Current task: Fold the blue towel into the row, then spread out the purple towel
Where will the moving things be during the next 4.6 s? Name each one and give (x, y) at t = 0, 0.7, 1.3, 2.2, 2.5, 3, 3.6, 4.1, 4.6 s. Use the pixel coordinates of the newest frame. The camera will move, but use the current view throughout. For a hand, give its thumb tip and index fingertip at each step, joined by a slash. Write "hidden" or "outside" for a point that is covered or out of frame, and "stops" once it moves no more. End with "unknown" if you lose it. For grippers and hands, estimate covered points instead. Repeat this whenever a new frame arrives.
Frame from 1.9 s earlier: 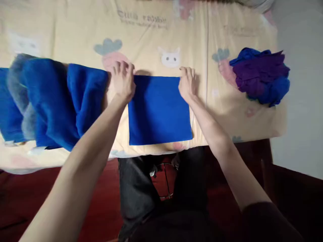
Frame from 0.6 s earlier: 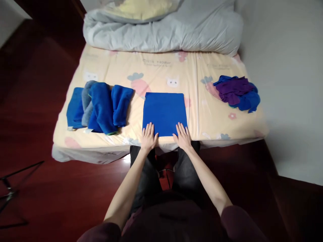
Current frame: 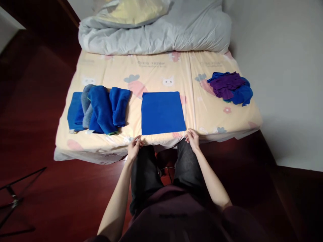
left hand: (142, 137)/(142, 137) (145, 132)/(142, 136) (142, 135)/(142, 136) (142, 128)/(139, 129) (142, 129)/(139, 129) (142, 132)/(141, 132) (141, 131)/(140, 132) (142, 132)/(141, 133) (141, 134)/(144, 132)
right hand: (187, 130)/(187, 129) (182, 126)/(185, 131) (183, 131)/(183, 130) (181, 123)/(183, 124) (182, 124)/(185, 127) (183, 126)/(185, 128) (184, 127)/(184, 128) (184, 127)/(185, 127) (183, 129)/(178, 128)

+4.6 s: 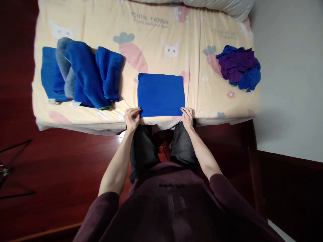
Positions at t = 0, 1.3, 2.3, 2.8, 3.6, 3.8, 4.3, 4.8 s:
left hand: (139, 112)/(141, 110) (142, 108)/(140, 108) (140, 106)/(136, 110) (138, 106)/(136, 108) (140, 106)/(135, 105) unknown
right hand: (183, 111)/(178, 109) (183, 109)/(181, 108) (182, 105)/(184, 107) (182, 104)/(184, 106) (182, 105)/(184, 102) (181, 106)/(180, 102) stops

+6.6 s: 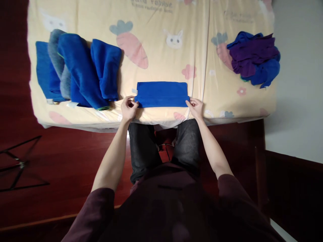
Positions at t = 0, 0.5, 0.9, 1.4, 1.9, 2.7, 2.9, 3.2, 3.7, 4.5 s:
blue towel: (163, 95) (162, 95) (162, 94) (162, 93) (162, 95) (161, 102) (162, 102) (163, 101) (159, 101) (153, 87)
left hand: (138, 102)/(135, 99) (141, 102)/(136, 98) (141, 102)/(141, 100) (144, 105)/(140, 98) (140, 101)/(138, 102) (138, 99)/(134, 97) (138, 99)/(135, 97) (147, 100)/(146, 92) (151, 110)/(147, 98) (147, 76)/(144, 78)
right hand: (185, 100)/(188, 101) (186, 101)/(188, 97) (186, 102)/(182, 100) (185, 105)/(183, 97) (185, 101)/(185, 100) (186, 98)/(186, 103) (184, 96)/(185, 96) (179, 95)/(178, 91) (174, 102)/(172, 94) (165, 104)/(166, 85)

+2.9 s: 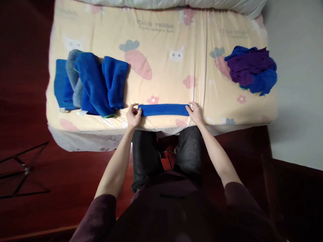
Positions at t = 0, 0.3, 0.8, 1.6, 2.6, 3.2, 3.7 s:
blue towel: (165, 110) (165, 109) (162, 109) (157, 96) (126, 80) (125, 79) (124, 79)
left hand: (141, 107)/(139, 105) (150, 108)/(149, 101) (154, 117)/(150, 106) (150, 87)/(148, 89) (126, 83)/(113, 69) stops
right hand: (185, 104)/(187, 104) (180, 103)/(180, 99) (176, 109)/(174, 102) (167, 111)/(168, 94) (108, 102)/(117, 90) (114, 103)/(122, 91) (110, 100)/(122, 92)

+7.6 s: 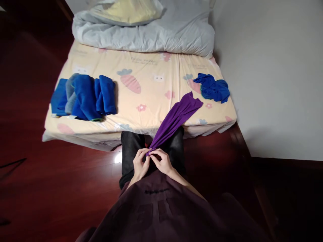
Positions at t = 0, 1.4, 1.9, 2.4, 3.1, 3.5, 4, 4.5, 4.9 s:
purple towel: (175, 120) (64, 159) (46, 163) (99, 135) (145, 132) (168, 121) (163, 75) (160, 101) (160, 103)
right hand: (151, 155)/(148, 155) (153, 165)/(151, 163) (162, 153)/(160, 154) (198, 115)/(197, 117) (251, 104)/(248, 106) (239, 95)/(237, 97) (242, 76)/(238, 74) (203, 115)/(200, 115) (206, 119)/(204, 118)

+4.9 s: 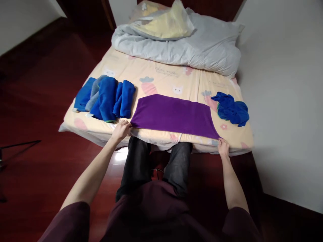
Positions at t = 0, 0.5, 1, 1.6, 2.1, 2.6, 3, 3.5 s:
left hand: (132, 127)/(133, 128) (136, 126)/(140, 124) (160, 124)/(160, 117) (157, 121)/(159, 117) unknown
right hand: (220, 141)/(217, 139) (208, 137)/(208, 134) (178, 125)/(180, 119) (208, 127)/(211, 124) stops

